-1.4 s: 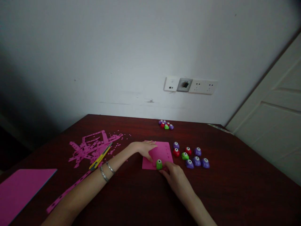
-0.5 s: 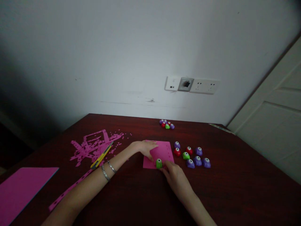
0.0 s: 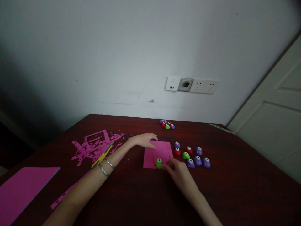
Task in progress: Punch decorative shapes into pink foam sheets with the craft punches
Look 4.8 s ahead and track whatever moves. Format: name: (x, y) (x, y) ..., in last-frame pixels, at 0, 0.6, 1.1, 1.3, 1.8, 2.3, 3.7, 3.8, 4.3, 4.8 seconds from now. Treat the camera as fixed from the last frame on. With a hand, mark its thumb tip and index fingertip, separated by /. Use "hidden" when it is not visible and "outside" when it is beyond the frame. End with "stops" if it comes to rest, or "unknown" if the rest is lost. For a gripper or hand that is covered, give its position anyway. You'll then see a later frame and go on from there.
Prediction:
green craft punch: (159, 163) (160, 165) (160, 165) (160, 164) (160, 163) (160, 164) (159, 163) (159, 163) (158, 166) (177, 168)
left hand: (156, 150)/(159, 141) (161, 148)/(154, 156) (164, 161)/(154, 166) (165, 161)/(155, 166) (165, 160)/(155, 163) (163, 162)/(156, 164) (157, 154)/(155, 150) stops
right hand: (165, 164)/(165, 167) (158, 155)/(168, 166) (158, 159)/(167, 167) (157, 159)/(167, 168) (154, 158)/(167, 166) (154, 159)/(167, 167) (159, 162)/(166, 168) (158, 164)/(165, 169) (157, 168)/(161, 172) (176, 170)/(182, 177)

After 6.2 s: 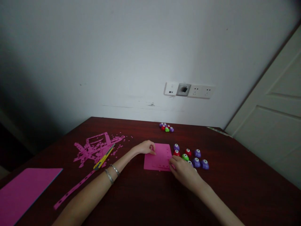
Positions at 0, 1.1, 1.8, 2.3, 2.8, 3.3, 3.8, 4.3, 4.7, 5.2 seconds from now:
red craft punch: (163, 129) (163, 129) (164, 128) (163, 127) (163, 130) (160, 135) (163, 137) (165, 136) (166, 138) (166, 151)
left hand: (157, 156)/(154, 152) (159, 133)/(159, 133) (165, 130)/(162, 128) (164, 129)/(162, 128) (164, 133)/(161, 132) (160, 139)/(158, 137) (161, 141)/(163, 139) (160, 146)/(166, 138) (159, 148)/(166, 140) unknown

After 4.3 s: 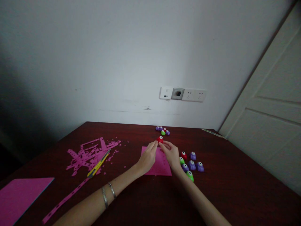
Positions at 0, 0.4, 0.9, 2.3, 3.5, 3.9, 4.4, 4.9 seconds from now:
red craft punch: (160, 140) (161, 141) (161, 155) (161, 160) (164, 159) stops
small pink foam sheet with punched edges: (159, 161) (159, 161) hidden (157, 159) (158, 149) stops
right hand: (160, 143)/(160, 141) (160, 144)/(162, 143) (161, 158)/(162, 157) (161, 164)/(162, 164) (164, 165)/(166, 164) stops

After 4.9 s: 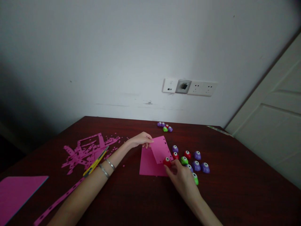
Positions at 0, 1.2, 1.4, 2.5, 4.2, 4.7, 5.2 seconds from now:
red craft punch: (167, 162) (160, 169) (159, 169) (159, 169) (159, 171) stops
small pink foam sheet with punched edges: (160, 150) (162, 156) (162, 157) (163, 159) (162, 156) stops
left hand: (155, 142)/(153, 144) (156, 148)/(155, 147) (155, 147)/(157, 143) (158, 158)/(163, 151) (166, 165)/(153, 173) (167, 167)/(153, 172) (165, 171)/(153, 172)
right hand: (168, 166)/(169, 166) (160, 174)/(164, 171) (161, 175)/(162, 167) (161, 175)/(161, 168) (158, 167)/(167, 174) stops

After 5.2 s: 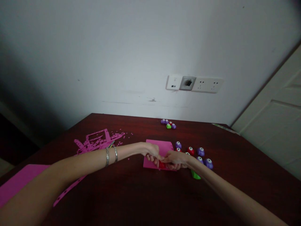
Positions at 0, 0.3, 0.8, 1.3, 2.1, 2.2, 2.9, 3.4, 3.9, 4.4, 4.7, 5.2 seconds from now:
red craft punch: (162, 165) (162, 165) (162, 165) (162, 163) (165, 157) (165, 158) (166, 158) (167, 157) (165, 159) (167, 157) (165, 160) (190, 151)
small pink foam sheet with punched edges: (165, 151) (165, 151) (164, 153) (165, 153) (167, 150) (165, 149) (165, 142) (165, 142) (165, 141) (164, 140) (162, 137) (160, 148)
left hand: (168, 164)/(156, 165) (168, 165)/(157, 166) (160, 152)/(159, 151) (161, 155)/(158, 151) (158, 138)/(154, 147) (160, 140)/(155, 150) (163, 146)/(158, 150) (163, 145)/(160, 150) (162, 144)/(158, 149) (162, 143)/(157, 148) (159, 140)/(155, 145) (159, 150)/(156, 152)
right hand: (162, 161)/(170, 167) (161, 161)/(170, 169) (161, 160)/(167, 167) (159, 165)/(165, 167) (164, 161)/(168, 163) (164, 161)/(168, 163) (165, 161)/(169, 163) (166, 160)/(170, 162) (165, 162)/(169, 164) (167, 160)/(171, 161) (164, 163)/(169, 165) (187, 152)/(193, 159)

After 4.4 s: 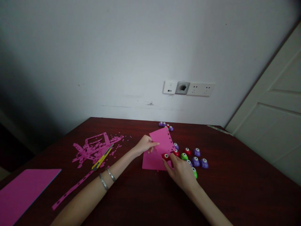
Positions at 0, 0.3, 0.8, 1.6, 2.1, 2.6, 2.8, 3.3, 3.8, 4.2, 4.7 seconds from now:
red craft punch: (166, 158) (163, 160) (186, 150) (205, 175) stops
small pink foam sheet with punched edges: (162, 141) (160, 138) (159, 149) (159, 153) (158, 154) (157, 154) (158, 154) (159, 152) stops
left hand: (160, 144)/(156, 149) (158, 141)/(153, 146) (158, 151)/(154, 153) (155, 156)/(155, 146) (155, 157)/(151, 138) (154, 157)/(152, 142) (154, 157)/(152, 143) (163, 136)/(161, 136) (167, 131)/(164, 128) (168, 130)/(165, 129) (164, 134)/(164, 132)
right hand: (165, 160)/(169, 161) (163, 163)/(167, 165) (183, 151)/(190, 158) (203, 175)/(208, 182) (204, 175)/(212, 184) (170, 167)/(166, 167) (168, 167)/(165, 167) (170, 168)/(164, 166) (170, 170)/(164, 171) (169, 171)/(164, 173) (172, 157)/(168, 152)

